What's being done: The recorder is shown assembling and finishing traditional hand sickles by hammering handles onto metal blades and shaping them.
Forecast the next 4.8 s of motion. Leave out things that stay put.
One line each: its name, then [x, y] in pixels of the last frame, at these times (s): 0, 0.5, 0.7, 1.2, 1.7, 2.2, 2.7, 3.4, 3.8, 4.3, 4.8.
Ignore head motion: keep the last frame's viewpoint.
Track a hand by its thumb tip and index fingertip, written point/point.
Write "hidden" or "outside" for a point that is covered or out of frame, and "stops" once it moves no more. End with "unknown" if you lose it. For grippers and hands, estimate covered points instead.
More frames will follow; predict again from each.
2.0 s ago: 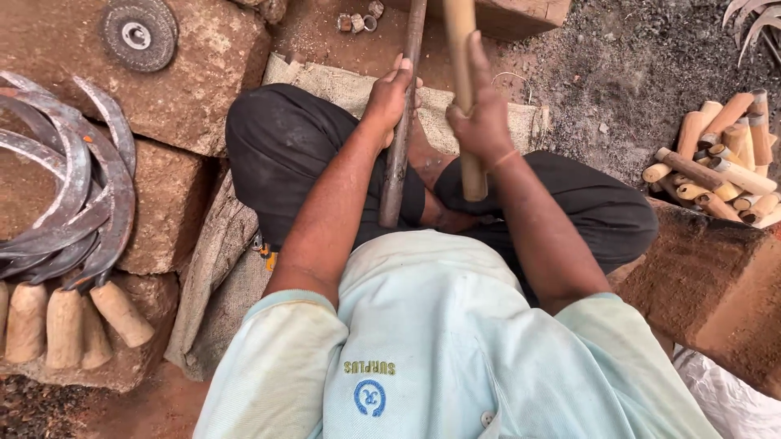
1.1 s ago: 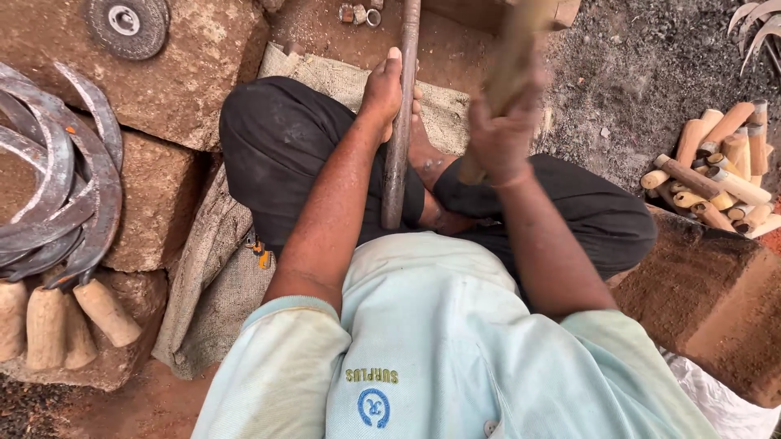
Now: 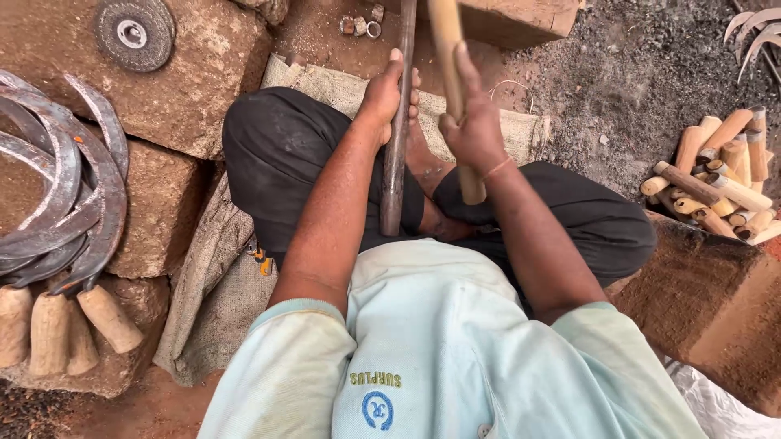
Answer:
wooden-handled hammer: [454, 73] [479, 75] [515, 81] [508, 118] [472, 159] [474, 120] [451, 98] [453, 90] [493, 79] [474, 87] [494, 44]
tapered dark metal rod: [399, 107] [405, 106] [422, 103] [406, 116] [391, 107] [395, 106] [400, 99] [400, 93] [404, 92] [399, 103] [398, 106]
left hand: [396, 49]/[417, 81] [407, 49]/[418, 74] [426, 52]/[441, 81] [427, 36]/[433, 72] [408, 50]/[412, 78] [413, 56]/[416, 80] [411, 60]/[415, 79] [421, 64]/[415, 75] [422, 75]/[400, 44] [415, 86]/[410, 103] [419, 100]/[404, 94]
right hand: [442, 119]/[462, 45] [463, 105]/[503, 27] [498, 119]/[534, 59] [497, 144]/[525, 79] [467, 188]/[478, 126] [466, 154]/[490, 81] [435, 136]/[460, 61] [448, 131]/[465, 53] [479, 117]/[533, 54] [489, 91]/[490, 77] [505, 61]/[513, 42]

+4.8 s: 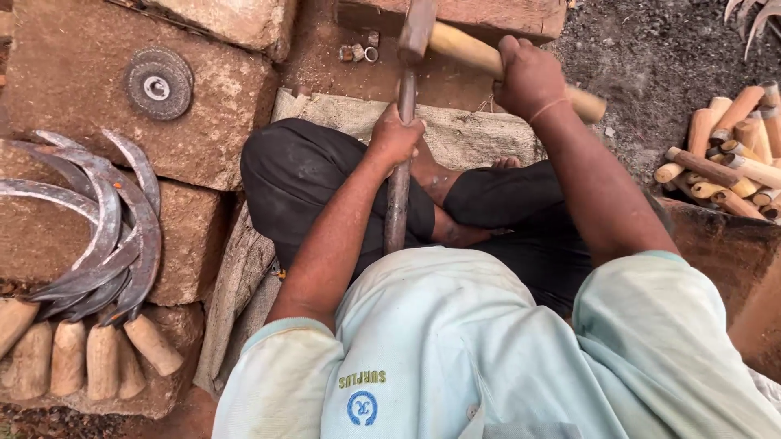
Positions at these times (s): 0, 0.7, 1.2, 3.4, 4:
wooden-handled hammer: [488, 61] [499, 117] stops
tapered dark metal rod: [402, 128] [476, 115] [573, 172] outside outside
small metal ferrule ring: outside outside [720, 36] hidden hidden
left hand: [421, 121]/[407, 116] [456, 127]/[446, 113] [483, 177]/[487, 154] outside outside
right hand: [500, 76]/[507, 58] [557, 2]/outside [737, 77]/outside unknown

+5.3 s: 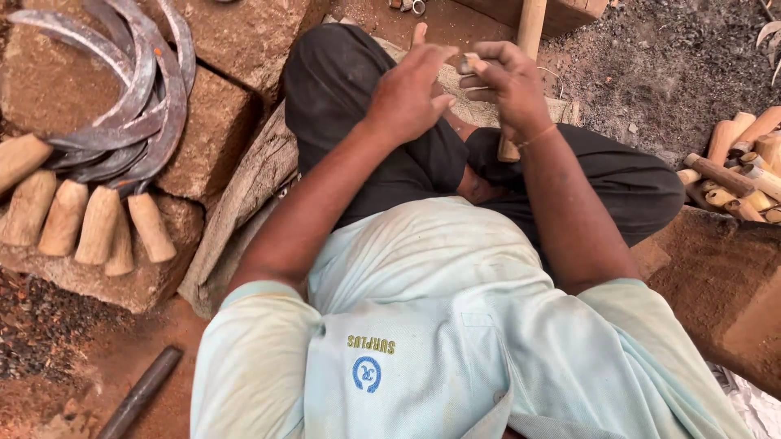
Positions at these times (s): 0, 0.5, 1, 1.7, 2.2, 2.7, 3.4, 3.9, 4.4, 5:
wooden-handled hammer: [527, 43] [527, 43] [629, 52] [622, 38] [622, 38] [622, 38] [622, 38] [622, 38] [622, 38] outside
thick worn wooden block: [549, 12] [549, 12] [549, 12] [549, 12] hidden hidden outside outside outside outside
left hand: [454, 97]/[452, 53] outside outside [409, 24]/[417, 19] [362, 21]/[374, 19] [376, 6]/outside outside outside outside outside
right hand: [481, 62]/[477, 51] [510, 47]/[550, 6] [620, 40]/[633, 22] [633, 57]/[651, 48] [630, 50]/[639, 43] [630, 45]/[635, 39] [626, 18]/[638, 6] outside outside [610, 13]/[640, 12]

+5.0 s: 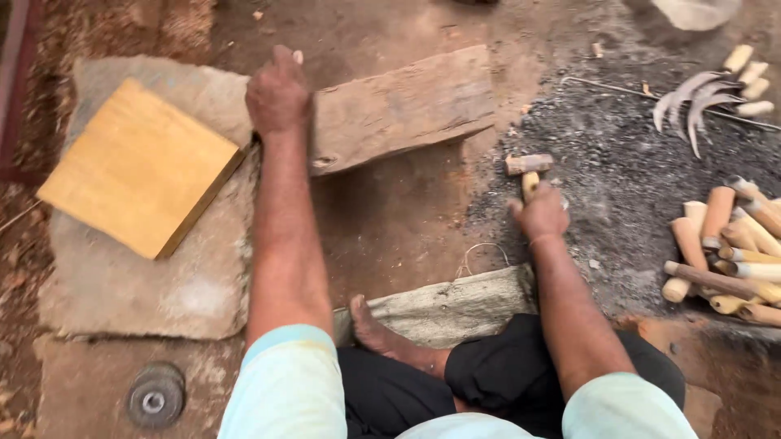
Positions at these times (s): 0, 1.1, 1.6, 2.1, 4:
wooden-handled hammer: [532, 193] hidden [580, 171] [541, 185] hidden
thick worn wooden block: [397, 110] [416, 119] [409, 155] [400, 198] [445, 187]
left hand: [292, 56]/[292, 69] [324, 109]/[329, 117] unknown
right hand: [511, 196]/[537, 183] [537, 184]/[545, 169] [575, 147]/[613, 130] [547, 203]/[564, 188] [566, 415]/[544, 373]

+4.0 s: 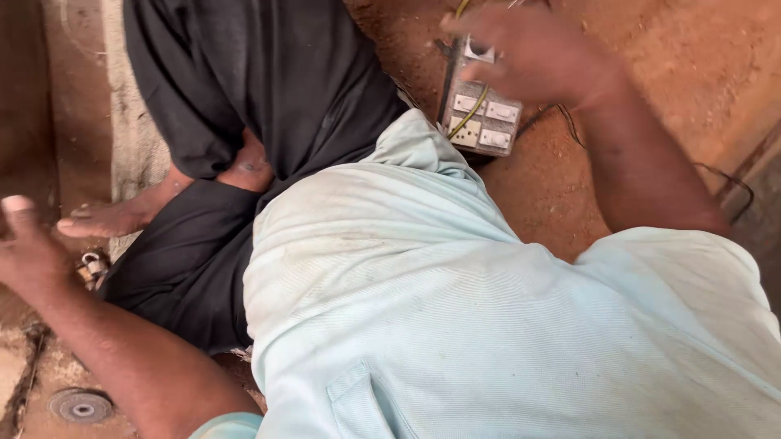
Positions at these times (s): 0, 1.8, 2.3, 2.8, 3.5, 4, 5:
left hand: [18, 215]/[10, 213] [268, 287]/[228, 268] [273, 286]/[232, 272] [281, 286]/[242, 272] [300, 261]/[274, 267] outside outside

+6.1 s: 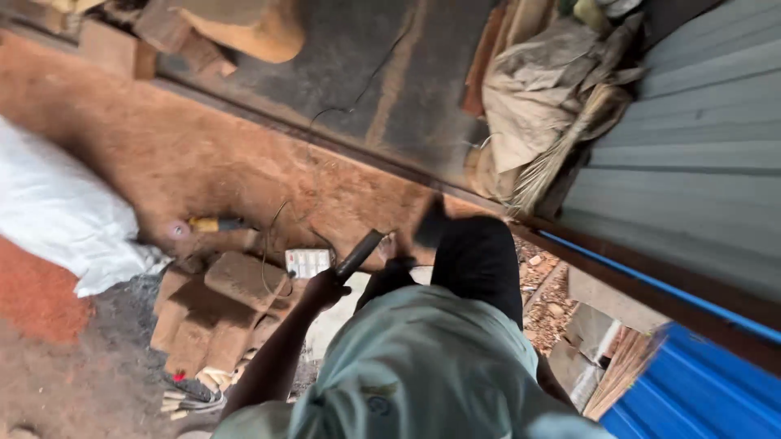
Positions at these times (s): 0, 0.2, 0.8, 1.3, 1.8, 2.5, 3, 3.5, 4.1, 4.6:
tapered dark metal rod: [332, 280] [330, 249] [325, 175] outside outside outside hidden hidden hidden hidden
left hand: [353, 293]/[342, 279] [353, 258]/[339, 249] [352, 156]/[343, 174] outside outside outside unknown
right hand: [520, 359]/[519, 347] [540, 296]/[532, 290] [650, 6]/[653, 2] outside outside outside outside outside outside outside

